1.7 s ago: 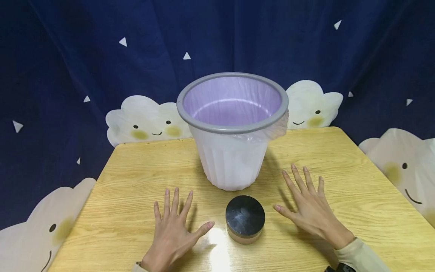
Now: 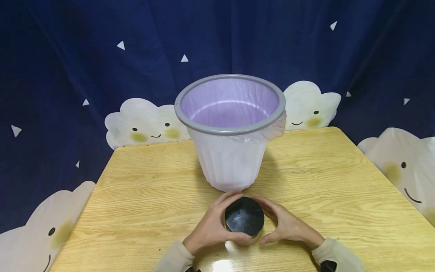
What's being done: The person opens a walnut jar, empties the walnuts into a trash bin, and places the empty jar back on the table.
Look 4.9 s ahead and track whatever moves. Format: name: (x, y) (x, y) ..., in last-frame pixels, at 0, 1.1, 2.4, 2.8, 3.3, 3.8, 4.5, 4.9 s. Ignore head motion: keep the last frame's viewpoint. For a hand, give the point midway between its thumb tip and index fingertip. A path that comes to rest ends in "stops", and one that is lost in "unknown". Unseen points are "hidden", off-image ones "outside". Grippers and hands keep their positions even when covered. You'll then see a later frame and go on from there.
clear plastic walnut jar: (246, 230) (249, 228) (251, 224) (253, 219) stops
left hand: (248, 214) (256, 218) (258, 220) (257, 215) (252, 213) stops
right hand: (257, 217) (246, 220) (246, 219) (247, 215) stops

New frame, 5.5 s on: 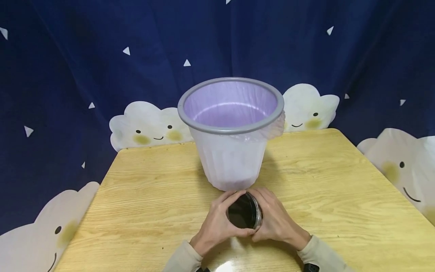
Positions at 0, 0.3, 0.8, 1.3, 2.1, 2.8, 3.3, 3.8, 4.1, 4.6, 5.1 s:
clear plastic walnut jar: (256, 214) (257, 215) (257, 215) (257, 214) (258, 215) (259, 214) (259, 213) (260, 214) (261, 215) (263, 218) (264, 220)
round black jar lid: (242, 211) (243, 211) (242, 212) (242, 211) (243, 213) (244, 212) (245, 211) (246, 213) (247, 214) (248, 217) (250, 218)
left hand: (252, 211) (251, 215) (250, 214) (252, 214) (253, 218) (252, 216) (252, 217) (253, 219) (254, 220) (256, 223) (258, 225)
right hand: (248, 212) (249, 211) (249, 210) (248, 211) (250, 210) (252, 210) (253, 210) (254, 212) (253, 214) (256, 216) (257, 217)

